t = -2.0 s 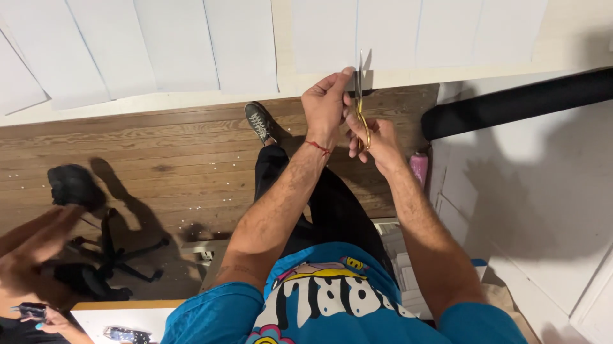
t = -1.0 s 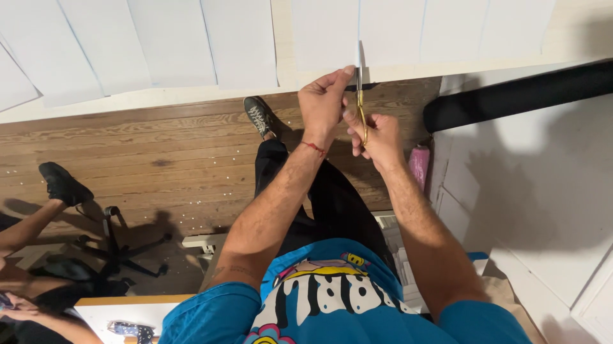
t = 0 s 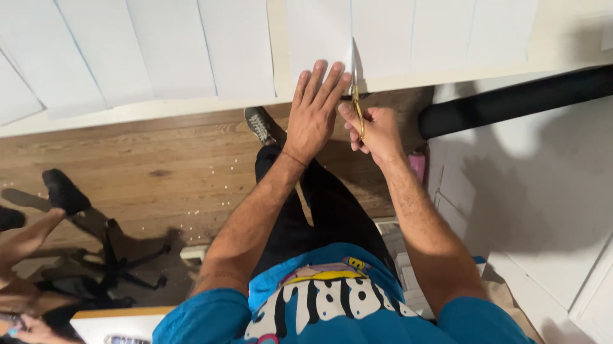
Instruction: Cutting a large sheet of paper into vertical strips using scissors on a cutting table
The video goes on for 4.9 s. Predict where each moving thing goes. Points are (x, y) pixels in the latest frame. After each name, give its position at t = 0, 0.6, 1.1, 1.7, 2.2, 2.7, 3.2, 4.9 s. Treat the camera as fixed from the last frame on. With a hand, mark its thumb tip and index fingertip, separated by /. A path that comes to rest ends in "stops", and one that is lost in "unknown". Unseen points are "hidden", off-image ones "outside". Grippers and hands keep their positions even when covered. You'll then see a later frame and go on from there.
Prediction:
gold-handled scissors: (355, 93) (356, 58) (357, 19) outside outside outside outside outside
large white paper sheet: (410, 38) (411, 9) outside outside outside outside outside (535, 27)
left hand: (342, 101)/(347, 74) (338, 104)/(350, 77) (338, 107)/(353, 75) (341, 116)/(352, 77) (351, 109)/(354, 72) (359, 103)/(366, 66) (356, 114)/(365, 76) outside
right hand: (341, 104)/(349, 128) (341, 69)/(347, 96) (342, 30)/(349, 64) outside/(348, 28) outside outside outside outside

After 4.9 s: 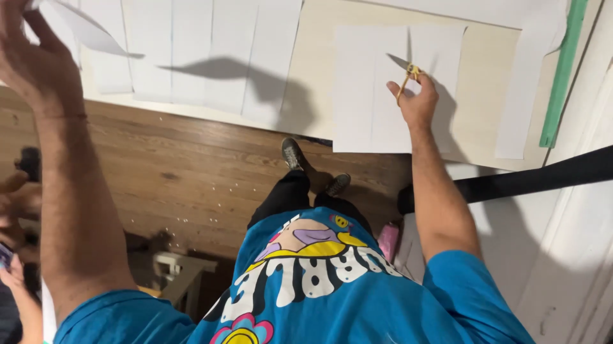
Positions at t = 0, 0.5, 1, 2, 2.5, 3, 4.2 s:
gold-handled scissors: (410, 70) (417, 179) (373, 191) (366, 163) (364, 164) stops
large white paper sheet: (395, 90) (395, 90) (395, 90) (379, 139) (377, 141) (377, 141) (381, 130)
left hand: (28, 22)/(33, 9) (92, 29)/(90, 21) (347, 158)/(344, 160) (356, 149)/(354, 154) (355, 148)/(357, 150) (354, 148)/(356, 150) (350, 149)/(361, 139)
right hand: (389, 85)/(412, 74) (392, 192)/(408, 200) (371, 204)/(366, 208) (360, 174)/(358, 181) (354, 173)/(357, 181) (352, 173)/(356, 184) (348, 169)/(349, 179)

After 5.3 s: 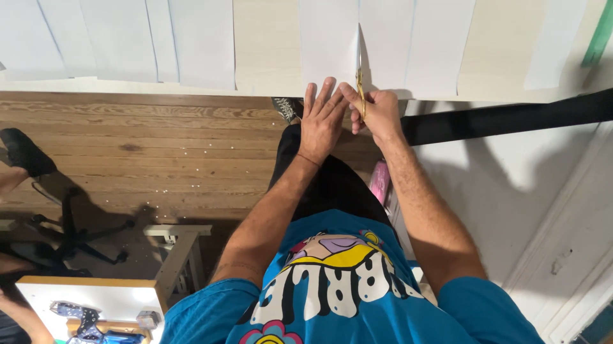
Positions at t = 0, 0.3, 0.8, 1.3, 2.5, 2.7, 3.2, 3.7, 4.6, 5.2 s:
gold-handled scissors: (359, 74) (360, 57) (361, 27) outside outside outside outside outside (494, 117) (462, 153)
large white paper sheet: (383, 48) (385, 40) (387, 26) (388, 9) (453, 11) (453, 11) (453, 11) (453, 11) (453, 11) (441, 53)
white paper strip: hidden hidden hidden hidden outside (311, 13) outside outside outside (294, 102)
left hand: (345, 105)/(352, 93) (346, 106)/(353, 94) (345, 104)/(354, 91) (342, 107)/(353, 94) (279, 108)/(281, 88) (254, 98)/(262, 89) outside outside (243, 64)/(253, 58) (420, 102)/(409, 112)
right hand: (343, 85)/(350, 108) (342, 67)/(349, 93) (343, 40)/(350, 67) (344, 5)/(351, 32) outside outside outside/(371, 19) outside/(363, 19) (460, 145)/(480, 145) (456, 164)/(452, 166)

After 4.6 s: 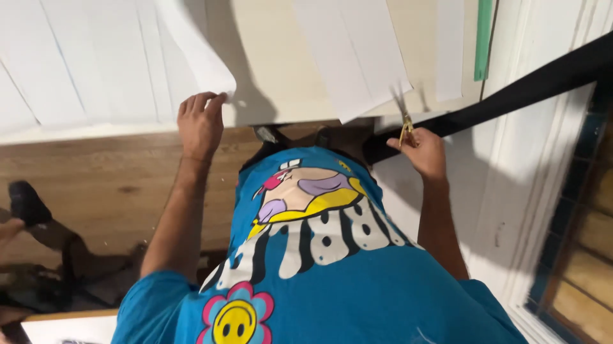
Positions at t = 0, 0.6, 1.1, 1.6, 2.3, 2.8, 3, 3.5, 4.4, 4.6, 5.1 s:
gold-handled scissors: (406, 121) (395, 152) (359, 146) (353, 139) (351, 138) (351, 137) (350, 138) (350, 133) (347, 120) (346, 116) (347, 105)
large white paper sheet: (352, 53) (363, 81) (349, 99) (350, 109) (351, 109) (351, 107) (351, 107) (349, 105) (342, 101) stops
white paper strip: (196, 48) (239, 118) stops
left hand: (214, 103)/(222, 98) (358, 118)/(353, 127) (337, 123)/(330, 128) (343, 124)/(333, 132) (343, 122)/(332, 131) (347, 121)/(334, 133) (346, 122)/(333, 132) (345, 123)/(333, 133) (340, 129)/(331, 133) (341, 130)/(332, 136) (343, 131)/(335, 140)
right hand: (387, 145)/(403, 143) (391, 161)/(392, 164) (358, 159)/(353, 163) (349, 151)/(348, 159) (345, 150)/(346, 157) (343, 151)/(349, 159) (343, 150)/(347, 159) (342, 143)/(348, 157) (339, 129)/(346, 144) (338, 125)/(346, 140) (336, 113)/(345, 128)

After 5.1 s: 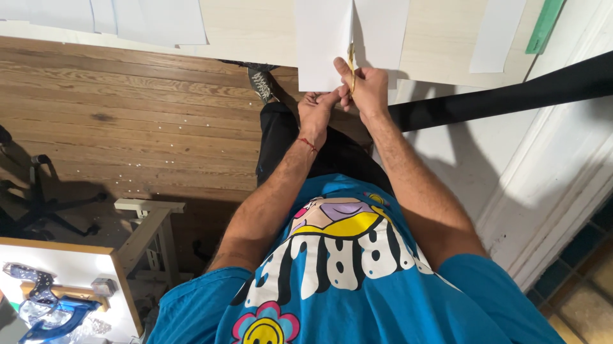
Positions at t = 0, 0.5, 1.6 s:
gold-handled scissors: (351, 51) (355, 30) outside
large white paper sheet: (351, 45) (354, 42) (362, 2)
right hand: (335, 60)/(343, 84) (338, 38)/(345, 61) outside/(351, 10)

